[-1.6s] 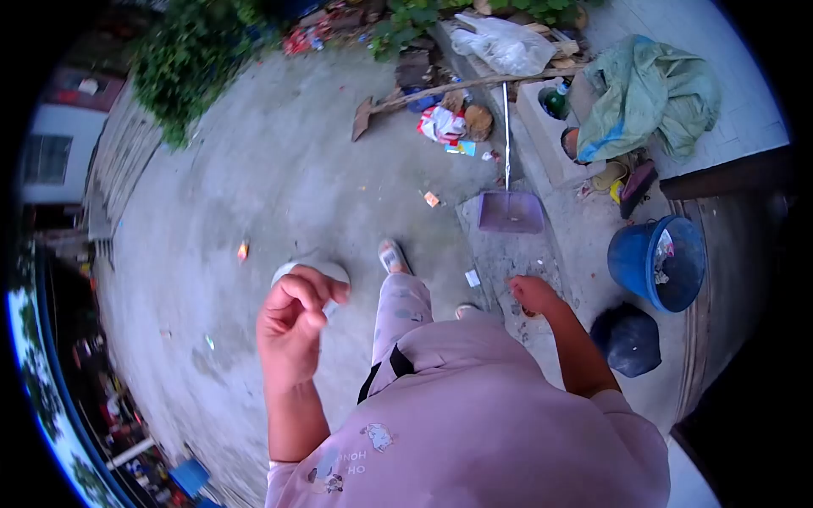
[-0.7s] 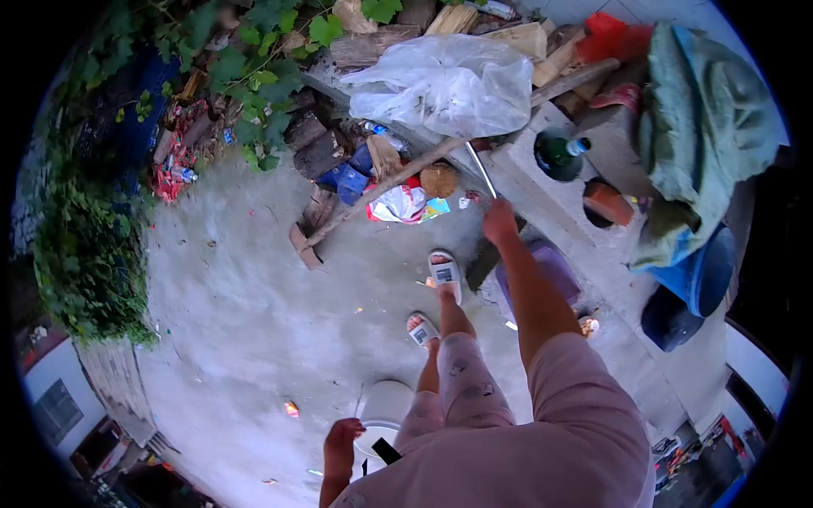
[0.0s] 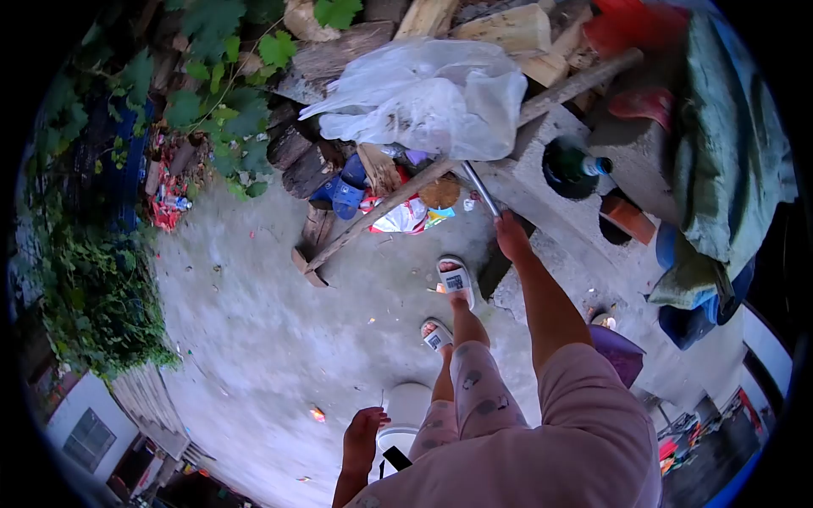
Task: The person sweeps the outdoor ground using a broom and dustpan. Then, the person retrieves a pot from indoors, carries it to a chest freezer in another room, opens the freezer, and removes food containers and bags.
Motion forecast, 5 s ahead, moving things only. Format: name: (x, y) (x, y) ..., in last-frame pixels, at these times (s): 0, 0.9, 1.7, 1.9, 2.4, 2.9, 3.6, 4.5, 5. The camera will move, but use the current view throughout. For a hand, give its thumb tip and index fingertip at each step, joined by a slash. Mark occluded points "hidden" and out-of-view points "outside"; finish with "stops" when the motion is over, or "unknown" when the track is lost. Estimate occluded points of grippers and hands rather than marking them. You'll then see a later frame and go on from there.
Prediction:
purple long-handled dustpan: (615, 353) (576, 369) (603, 320) (605, 317) (620, 310) (606, 327) (570, 409) (666, 444) (673, 438)
pink broom with metal handle: (632, 138) (632, 138) (632, 138) (632, 138) (632, 138) (750, 268) (644, 467) (662, 472) (653, 469)
green woven sack: (727, 159) (727, 159) (727, 159) (731, 133) hidden (727, 113) stops
left hand: (375, 413)/(381, 409) (415, 408)/(404, 392) (546, 455)/(539, 434) (551, 449)/(542, 427) (573, 447)/(562, 423) (567, 451)/(554, 432) outside (665, 507)/(669, 496) (701, 469)/(703, 461)
right hand: (495, 215)/(499, 211) (517, 300)/(519, 288) (676, 307)/(672, 299) (723, 278)/(710, 266) unknown

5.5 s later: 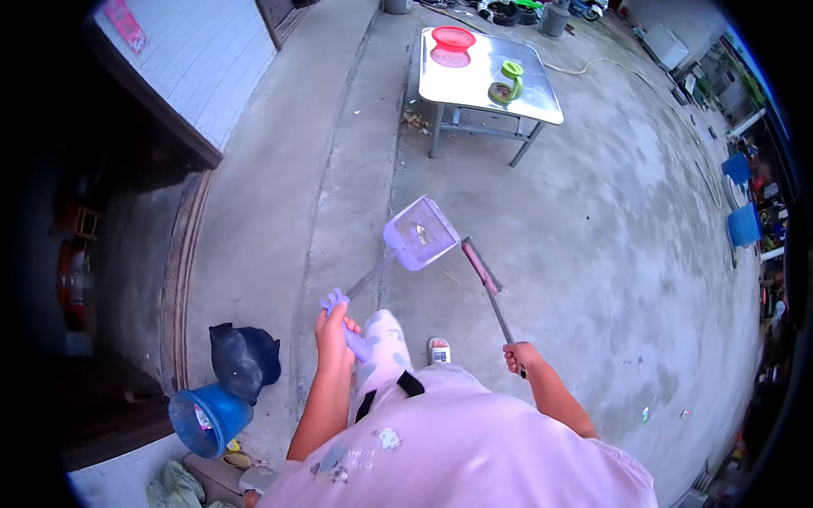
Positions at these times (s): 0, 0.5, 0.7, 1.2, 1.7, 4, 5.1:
purple long-handled dustpan: (420, 234) (438, 177) (427, 153) (410, 121) (406, 141) (422, 109) (408, 117)
pink broom with metal handle: (481, 267) (491, 203) (477, 175) (470, 127) (426, 96) (453, 136) (435, 156)
left hand: (344, 301)/(342, 300) (388, 205)/(387, 212) (391, 182)/(390, 188) (401, 144)/(399, 148) (401, 152)/(390, 168) (417, 120)/(415, 126) (416, 120)/(410, 128)
right hand: (505, 345)/(510, 350) (519, 280)/(524, 283) (506, 234)/(511, 239) (479, 166)/(482, 169) (451, 143)/(456, 145) (505, 174)/(508, 177) (499, 167)/(502, 165)

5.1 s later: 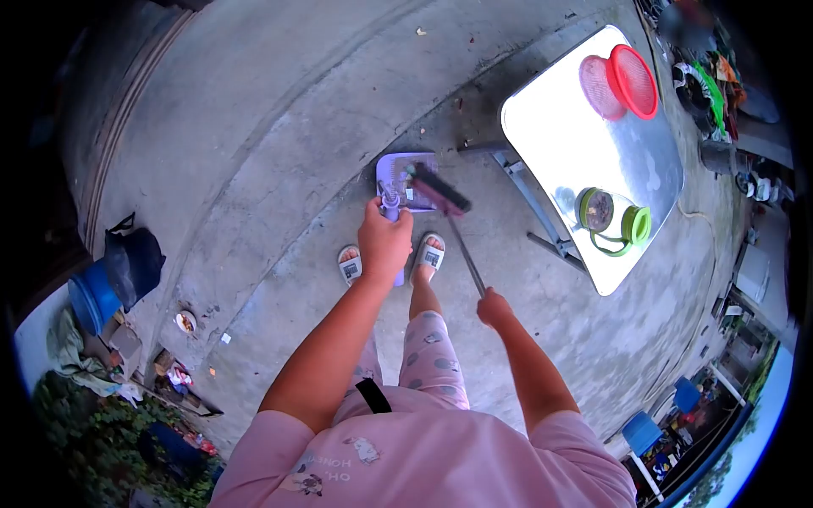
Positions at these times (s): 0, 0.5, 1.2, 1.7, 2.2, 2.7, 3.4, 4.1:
purple long-handled dustpan: (403, 180) (379, 179) (350, 186) (350, 194) (348, 211) (370, 224) (317, 284) (339, 315)
pink broom with metal handle: (440, 190) (432, 107) (459, 110) (442, 127) (395, 189) (385, 226) (378, 213) (348, 297)
left hand: (405, 207)/(390, 200) (330, 257)/(329, 249) (326, 268)/(317, 257) (328, 258)/(320, 250) (330, 262)/(323, 255) (326, 276)/(322, 274) (273, 356)/(274, 356) (282, 360)/(282, 361)
right hand: (480, 292)/(488, 289) (474, 249)/(462, 252) (468, 217)/(467, 217) (526, 225)/(518, 213) (498, 280)/(506, 269) (476, 310)/(479, 309) (421, 301)/(428, 290) (419, 362)/(422, 355)

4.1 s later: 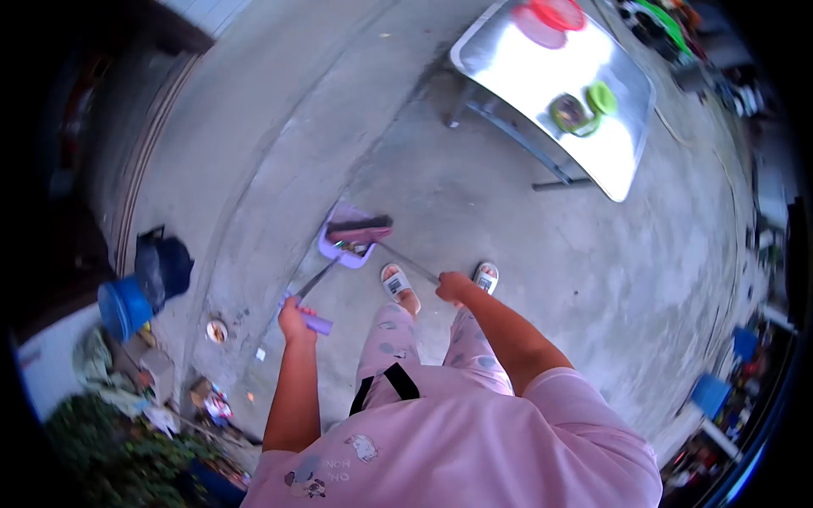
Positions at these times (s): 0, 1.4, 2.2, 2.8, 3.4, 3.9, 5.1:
purple long-handled dustpan: (349, 237) (660, 290) (666, 309) (663, 318) (667, 338) (646, 380) (716, 234)
pink broom with metal handle: (360, 231) (614, 317) (621, 356) (612, 372) (602, 386) (610, 391) (685, 276)
left hand: (296, 291)/(297, 296) (663, 279)/(658, 277) (668, 291)/(665, 290) (665, 310)/(661, 302) (669, 337)/(665, 338) (663, 334)/(662, 331) (697, 198)/(694, 200)
right hand: (443, 288)/(445, 286) (584, 359)/(580, 362) (588, 395)/(583, 398) (577, 414)/(570, 416) (566, 421)/(561, 423) (573, 425)/(569, 427) (672, 333)/(669, 336)

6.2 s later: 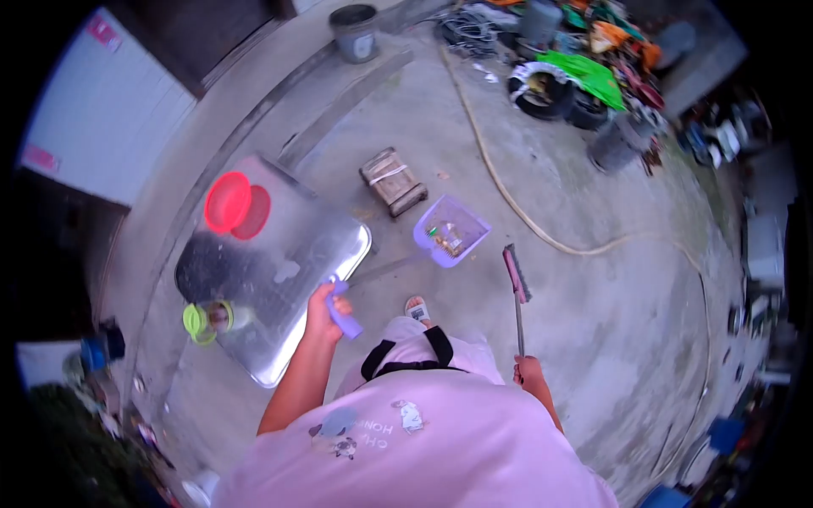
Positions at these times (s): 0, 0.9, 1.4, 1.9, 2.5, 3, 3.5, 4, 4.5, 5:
purple long-handled dustpan: (451, 231) (393, 81) (375, 101) (378, 145) (411, 168) (417, 188) (399, 192) (389, 200) (389, 205) (388, 207)
pink broom with metal handle: (516, 274) (482, 132) (459, 115) (429, 150) (440, 140) (425, 151) (393, 174) (326, 175) (334, 168) (378, 176)
left hand: (331, 278)/(334, 284) (313, 182)/(320, 180) (327, 181)/(333, 184) (365, 192)/(367, 198) (422, 213)/(425, 218) (441, 243)/(446, 248) (426, 238)/(430, 241) (433, 244)/(438, 246) stops
right hand: (516, 353)/(516, 358) (530, 180)/(535, 183) (500, 159)/(504, 161) (481, 171)/(486, 170) (504, 149)/(508, 148) (504, 149)/(509, 148) (481, 144)/(483, 142) (376, 153)/(377, 154) (400, 125)/(397, 124) (417, 105)/(415, 105)

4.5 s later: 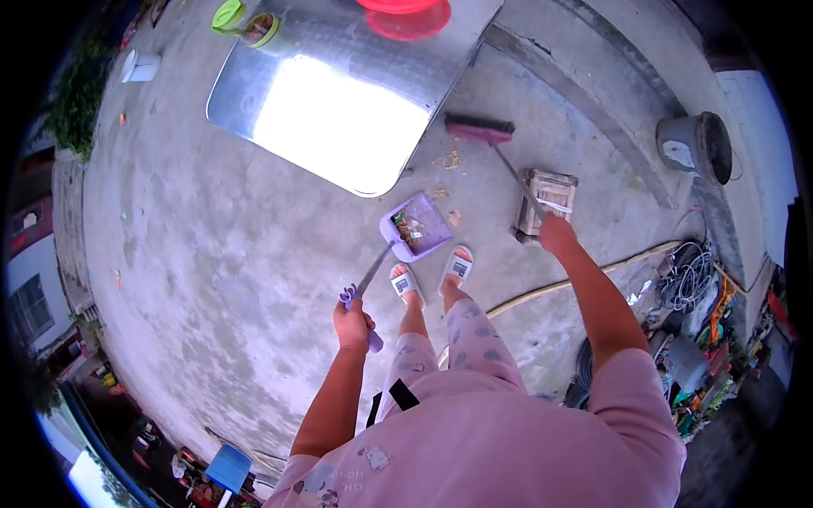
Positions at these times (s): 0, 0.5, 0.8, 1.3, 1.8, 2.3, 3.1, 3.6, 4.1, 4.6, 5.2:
purple long-handled dustpan: (414, 227) (410, 228) (410, 227) (405, 239) (379, 251) (328, 263) (214, 284) (179, 276) (154, 272) (120, 264) (111, 266)
pink broom with metal handle: (479, 128) (470, 194) (484, 135) (457, 204) (388, 235) (433, 216) (247, 211) (208, 197) (153, 194) (133, 199) (108, 223)
left hand: (358, 294)/(358, 296) (356, 295)/(358, 296) (357, 296)/(359, 297) (357, 294)/(359, 294) (337, 288)/(336, 287) (295, 299)/(298, 298) (218, 340)/(221, 342) (187, 345)/(189, 345) (167, 321)/(169, 321) (131, 309)/(133, 309) (116, 309)/(117, 308)
right hand: (544, 224)/(547, 218) (570, 253)/(571, 247) (534, 226)/(536, 224) (520, 318)/(526, 310) (459, 336)/(460, 339) (451, 300)/(451, 306) (327, 255)/(332, 254) (244, 199)/(240, 195) (172, 184)/(169, 182) (145, 190)/(141, 190) (118, 211)/(116, 211)

